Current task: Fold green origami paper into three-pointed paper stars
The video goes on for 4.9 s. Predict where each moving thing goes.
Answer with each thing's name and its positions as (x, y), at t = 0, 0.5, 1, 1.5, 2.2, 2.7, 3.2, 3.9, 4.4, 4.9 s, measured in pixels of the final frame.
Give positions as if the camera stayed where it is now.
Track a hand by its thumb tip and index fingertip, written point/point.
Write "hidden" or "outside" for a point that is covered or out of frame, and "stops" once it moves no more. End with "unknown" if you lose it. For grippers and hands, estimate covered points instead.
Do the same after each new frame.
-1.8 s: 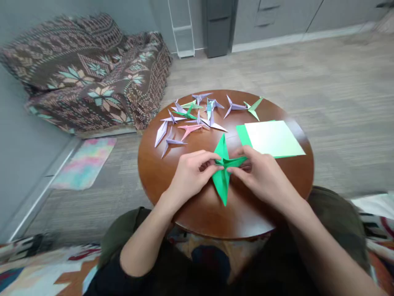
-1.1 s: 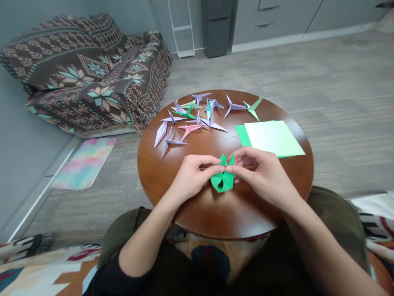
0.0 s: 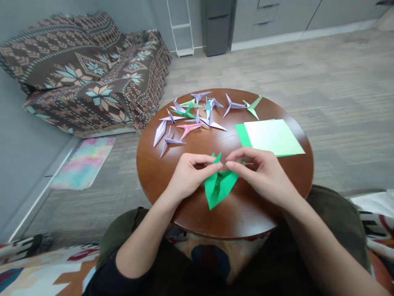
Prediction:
partly folded green origami paper: (219, 182) (221, 173) (221, 181) (217, 176) (220, 169) (230, 171) (227, 156) (232, 149) (231, 149) (237, 160)
left hand: (227, 167)/(225, 169) (224, 160)/(222, 161) (234, 173)/(227, 179) (229, 167)/(221, 170) (223, 164)/(221, 163) (232, 205)/(236, 149) (228, 169)/(228, 154) (229, 171)/(227, 143) (220, 161)/(220, 158) (230, 171)/(227, 156)
right hand: (223, 163)/(227, 164) (227, 163)/(236, 146) (219, 167)/(228, 158) (222, 166)/(226, 163) (228, 164)/(225, 168) (233, 157)/(236, 163) (226, 168)/(221, 149) (226, 165)/(223, 161) (226, 166)/(224, 160) (228, 161)/(239, 151)

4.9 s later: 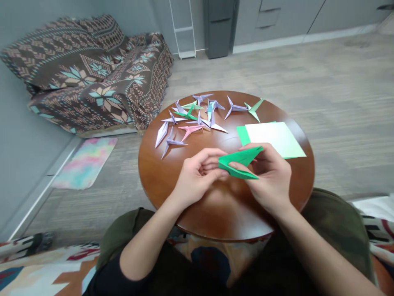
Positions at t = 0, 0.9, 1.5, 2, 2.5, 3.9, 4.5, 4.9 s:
partly folded green origami paper: (238, 162) (229, 158) (222, 171) (226, 180) (217, 175) (221, 165) (220, 171) (222, 176)
left hand: (231, 173)/(228, 158) (228, 163)/(224, 167) (220, 164)/(219, 167) (219, 176)/(219, 181) (206, 170)/(208, 174) (219, 162)/(218, 162) (219, 164)/(216, 169) (219, 169)/(220, 173)
right hand: (229, 163)/(240, 154) (227, 162)/(242, 155) (225, 167)/(226, 170) (223, 175)/(226, 180) (235, 169)/(235, 173) (228, 166)/(227, 171) (239, 165)/(240, 170) (230, 170)/(233, 175)

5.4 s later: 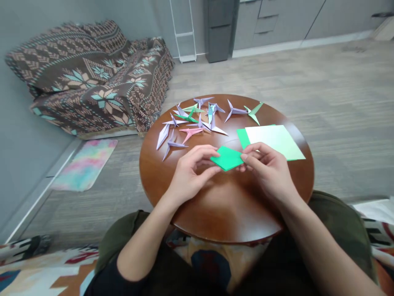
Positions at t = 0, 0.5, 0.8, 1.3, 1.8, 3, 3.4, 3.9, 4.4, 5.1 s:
partly folded green origami paper: (227, 159) (225, 161) (223, 167) (226, 182) (216, 163) (226, 182) (229, 179) (229, 163) (235, 168) (227, 163)
left hand: (219, 172)/(221, 160) (218, 166)/(217, 159) (218, 163)/(215, 161) (225, 173)/(224, 178) (211, 155)/(208, 164) (228, 171)/(221, 170) (229, 172)/(220, 172) (216, 159)/(209, 161) (209, 176)/(209, 175) (211, 164)/(207, 168)
right hand: (240, 155)/(243, 156) (227, 170)/(232, 155) (230, 164)/(230, 160) (227, 173)/(227, 179) (226, 183)/(228, 152) (223, 173)/(225, 179) (228, 173)/(225, 177) (234, 165)/(232, 163) (233, 163)/(236, 167) (237, 159)/(237, 165)

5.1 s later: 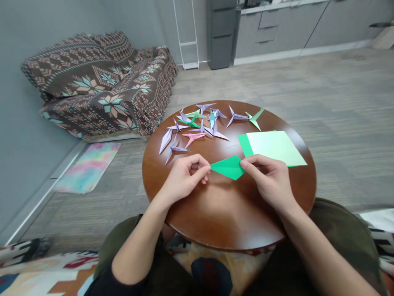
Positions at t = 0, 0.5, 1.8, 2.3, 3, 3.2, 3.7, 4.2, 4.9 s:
partly folded green origami paper: (229, 168) (227, 186) (227, 171) (227, 177) (225, 174) (236, 164) (220, 182) (222, 183) (222, 177)
left hand: (213, 169)/(209, 173) (227, 174)/(220, 177) (223, 172)/(223, 174) (227, 184)/(218, 171) (223, 181)/(217, 171) (210, 168)/(204, 163) (223, 172)/(228, 172) (221, 171)/(229, 176) (231, 177)/(224, 175)
right hand: (239, 164)/(239, 170) (227, 181)/(226, 188) (228, 171)/(234, 172) (226, 181)/(229, 187) (227, 179)/(231, 183) (236, 169)/(240, 175) (229, 189)/(227, 187) (233, 178)/(237, 186) (226, 175)/(230, 181)

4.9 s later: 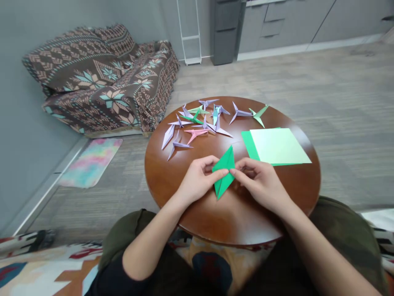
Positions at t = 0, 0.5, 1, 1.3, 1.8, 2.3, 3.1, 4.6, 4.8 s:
partly folded green origami paper: (225, 173) (228, 174) (223, 173) (227, 174) (229, 176) (233, 176) (234, 165) (224, 164) (222, 170)
left hand: (234, 173)/(227, 171) (230, 180)/(225, 180) (226, 178)/(223, 177) (229, 180)/(227, 179) (227, 179)/(225, 180) (229, 182)/(227, 181) (227, 169)/(223, 168) (224, 169)/(223, 158) (222, 168)/(226, 162)
right hand: (229, 171)/(233, 178) (229, 177)/(234, 181) (237, 179)/(238, 182) (232, 176)/(233, 179) (231, 176)/(236, 183) (230, 174)/(230, 180) (240, 162)/(243, 153) (233, 168)/(236, 157) (229, 171)/(229, 160)

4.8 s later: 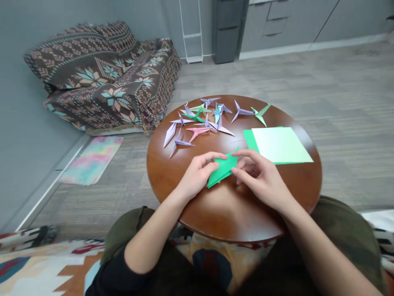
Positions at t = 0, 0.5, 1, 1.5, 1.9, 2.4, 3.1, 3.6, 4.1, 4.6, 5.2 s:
partly folded green origami paper: (223, 168) (231, 158) (230, 164) (229, 160) (227, 162) (229, 166) (235, 158) (227, 156) stops
left hand: (224, 165)/(228, 160) (222, 155)/(220, 150) (233, 165)/(233, 164) (231, 164)/(237, 167) (227, 159)/(234, 160) (224, 157)/(233, 162) (234, 162)/(232, 152) (229, 164)/(224, 166) stops
right hand: (231, 169)/(231, 158) (235, 160)/(237, 170) (235, 164)/(236, 168) (237, 168)/(231, 171) (231, 171)/(232, 175) (237, 163)/(234, 170) (235, 165)/(237, 167) (233, 169)/(237, 167) (234, 169)/(237, 174) (234, 169)/(243, 177) (235, 165)/(240, 173)

